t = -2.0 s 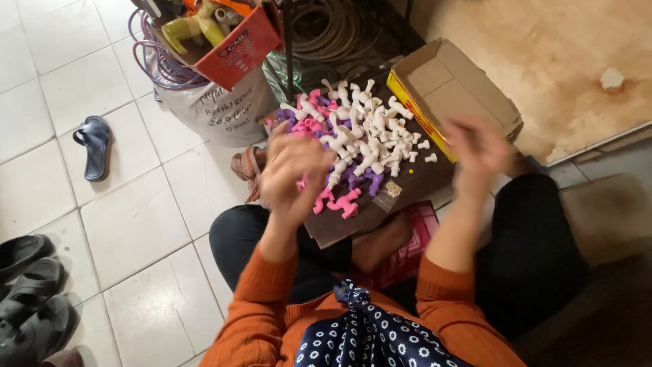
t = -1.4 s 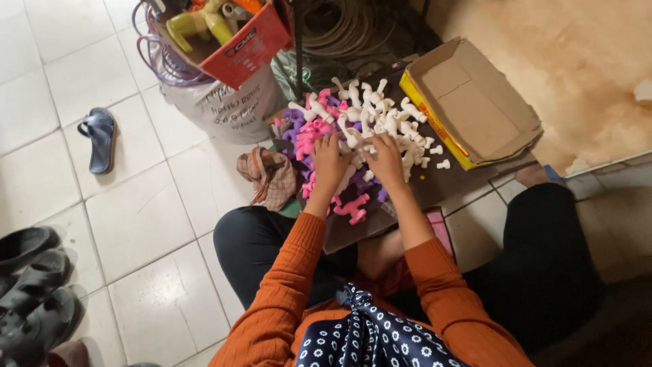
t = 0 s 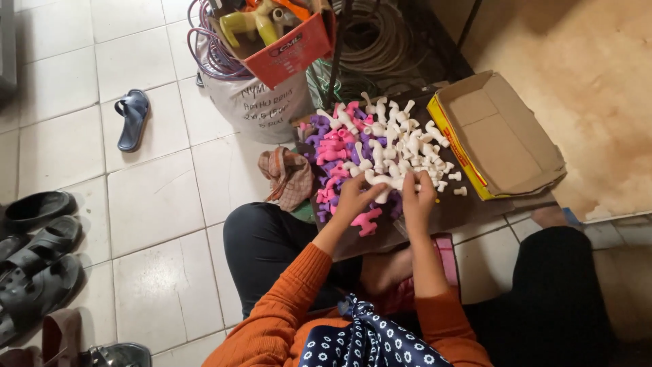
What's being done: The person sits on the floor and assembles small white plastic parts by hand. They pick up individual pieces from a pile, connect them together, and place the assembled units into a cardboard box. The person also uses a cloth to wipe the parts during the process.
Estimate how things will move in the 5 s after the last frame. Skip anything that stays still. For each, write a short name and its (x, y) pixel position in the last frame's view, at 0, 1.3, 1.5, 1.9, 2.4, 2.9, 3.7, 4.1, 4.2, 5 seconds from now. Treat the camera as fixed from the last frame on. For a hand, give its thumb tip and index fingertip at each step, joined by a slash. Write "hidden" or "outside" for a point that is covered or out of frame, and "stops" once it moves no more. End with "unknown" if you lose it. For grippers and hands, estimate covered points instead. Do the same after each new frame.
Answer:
white plastic faucet: (383, 180) (372, 152) (374, 150) (373, 149) (357, 150) (346, 148) (364, 169) (365, 169) (365, 171) (277, 170)
small white plastic nozzle: hidden hidden hidden hidden hidden (415, 169) (397, 171) (395, 173) (394, 174) hidden
left hand: (387, 185)/(380, 177) (376, 163)/(373, 159) (376, 160)/(374, 154) (374, 160)/(371, 152) (363, 154)/(357, 148) (350, 160)/(348, 150) (378, 173)/(377, 166) (381, 172)/(378, 166) (385, 174)/(380, 166) (287, 159)/(290, 166)
right hand: (411, 174)/(410, 184) (376, 182)/(387, 175) (384, 169)/(383, 170) (388, 171)/(389, 169) (378, 172)/(389, 161) (410, 171)/(417, 164) (389, 178)/(400, 165) (386, 179)/(396, 165) (384, 179)/(393, 164) (358, 163)/(359, 151)

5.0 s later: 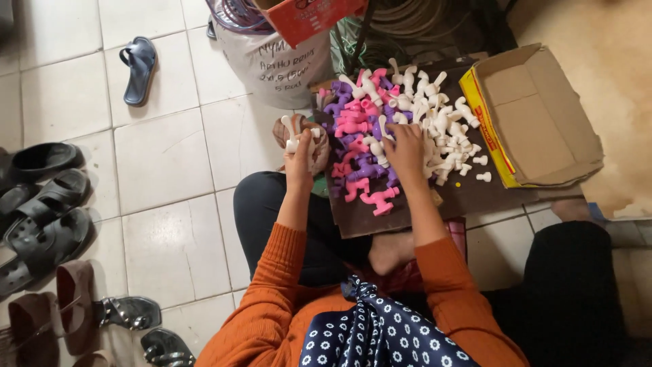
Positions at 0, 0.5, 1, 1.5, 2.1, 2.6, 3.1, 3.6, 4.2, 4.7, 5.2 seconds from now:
white plastic faucet: (296, 141) (315, 142) (380, 162) (403, 176) (397, 164) hidden hidden hidden hidden hidden hidden
white plastic faucet: hidden hidden hidden hidden hidden hidden hidden (411, 67) (406, 76) (423, 91) (398, 126)
left hand: (308, 129)/(311, 137) (329, 133)/(329, 137) (394, 176)/(385, 156) (407, 188)/(412, 173) (402, 175)/(402, 159) (403, 172)/(411, 161) (399, 176)/(406, 160) (398, 170)/(404, 157) (407, 153)/(413, 121) (413, 146)/(409, 116) (400, 139)/(395, 126)
right hand: (384, 139)/(386, 126) (445, 130)/(449, 120) (437, 158)/(431, 146) (450, 140)/(457, 130) (451, 139)/(458, 133) (408, 101)/(411, 90) (428, 95)/(428, 82) (426, 113)/(426, 96) (405, 89)/(418, 84) (435, 97)/(433, 100) (406, 151)/(397, 149)

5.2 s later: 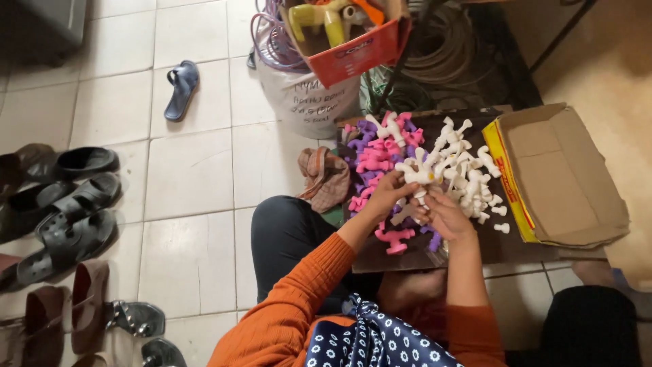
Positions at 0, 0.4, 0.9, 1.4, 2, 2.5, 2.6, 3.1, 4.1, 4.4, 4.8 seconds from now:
white plastic faucet: (419, 172) (389, 149) (399, 135) (399, 129) (424, 176) (402, 168) (403, 167) (424, 147) (408, 128) hidden hidden
left hand: (420, 185)/(416, 171) (395, 165)/(386, 163) (414, 155)/(398, 142) (409, 153)/(400, 141) (427, 187)/(423, 170) (408, 171)/(401, 165) (409, 168)/(400, 164) (436, 144)/(420, 145) (434, 144)/(408, 117) (413, 143)/(409, 135) (410, 140)/(412, 129)
right hand: (424, 197)/(416, 194) (426, 192)/(430, 184) (451, 135)/(459, 128) (433, 122)/(447, 126) (427, 182)/(434, 172) (408, 191)/(413, 182) (411, 189)/(422, 177) (432, 169)/(452, 162) (458, 160)/(471, 155) (444, 135)/(455, 130) (447, 131)/(451, 118)

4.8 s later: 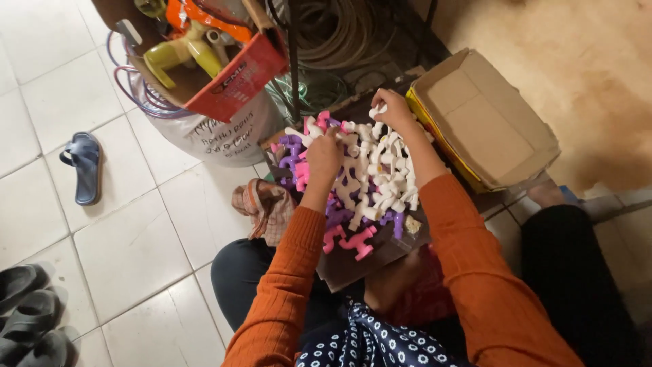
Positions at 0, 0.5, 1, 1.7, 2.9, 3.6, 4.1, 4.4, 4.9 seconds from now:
checkered orange cloth: (264, 208) (264, 208) (264, 208) (264, 208) (264, 208) (264, 208) (264, 208) (286, 206) (395, 223)
white plastic faucet: (378, 111) (368, 117) (366, 189) (355, 192) (348, 186) (323, 178) (258, 209) (253, 215) (317, 259)
left hand: (340, 143)/(338, 131) (344, 141)/(340, 127) (380, 202)/(366, 166) (366, 198)/(350, 176) (357, 198)/(340, 185) (337, 184)/(324, 179) (265, 214)/(254, 207) (264, 235)/(248, 219) (320, 283)/(310, 259)
right hand: (374, 118)/(373, 105) (374, 120)/(370, 106) (383, 188)/(391, 176) (376, 206)/(379, 203) (373, 201)/(371, 194) (380, 188)/(385, 183) (287, 205)/(281, 190) (299, 203)/(299, 190) (426, 202)/(416, 200)

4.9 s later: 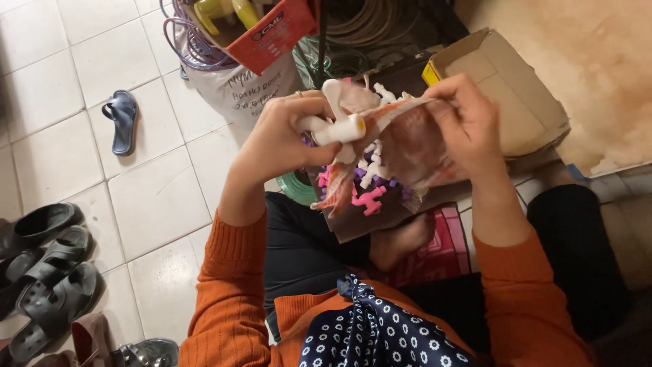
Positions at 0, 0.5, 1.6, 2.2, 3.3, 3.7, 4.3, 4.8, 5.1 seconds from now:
checkered orange cloth: (402, 143) (390, 171) (407, 154) (421, 160) (363, 184) stops
white plastic faucet: (337, 131) (356, 72) (373, 154) (389, 163) (331, 199) (343, 173) (354, 143) (356, 167) (353, 164)
small white plastic nozzle: hidden hidden hidden hidden hidden hidden (407, 134) (389, 159) (385, 161)
left hand: (338, 149)/(333, 127) (370, 87)/(363, 72) (385, 159)/(380, 151) (389, 170)/(385, 143) (333, 194)/(345, 160) (340, 161)/(345, 159) (355, 147)/(354, 147) (370, 168)/(370, 173) (370, 165)/(366, 156)
right hand: (429, 97)/(421, 97) (403, 158)/(390, 150) (413, 200)/(407, 184) (412, 215)/(410, 193) (343, 176)/(354, 145) (384, 150)/(384, 144) (400, 139)/(406, 129) (392, 161)/(394, 152) (383, 165)/(389, 155)

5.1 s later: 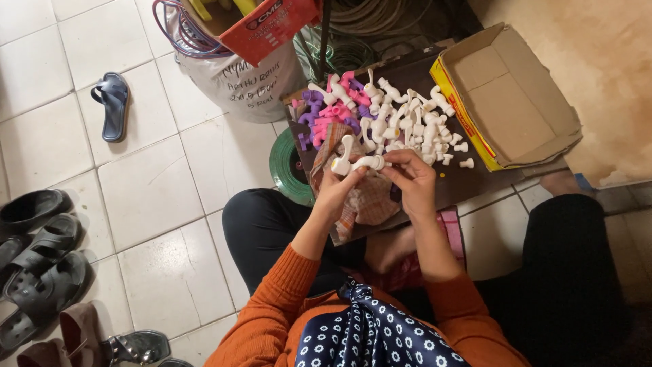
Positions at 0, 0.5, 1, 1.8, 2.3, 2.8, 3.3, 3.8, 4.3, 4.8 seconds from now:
left hand: (367, 167)/(363, 156) (376, 166)/(369, 153) (370, 166)/(365, 157) (378, 170)/(371, 159) (376, 172)/(370, 160) (371, 169)/(367, 158) (363, 170)/(357, 166) (366, 173)/(355, 170) (367, 162)/(358, 162) (358, 162)/(352, 164)
right hand: (382, 167)/(388, 157) (373, 171)/(384, 159) (371, 172)/(382, 158) (377, 166)/(382, 158) (372, 174)/(376, 161) (369, 175)/(375, 159) (362, 175)/(370, 160) (369, 173)/(371, 163) (371, 170)/(374, 156) (361, 176)/(362, 151)

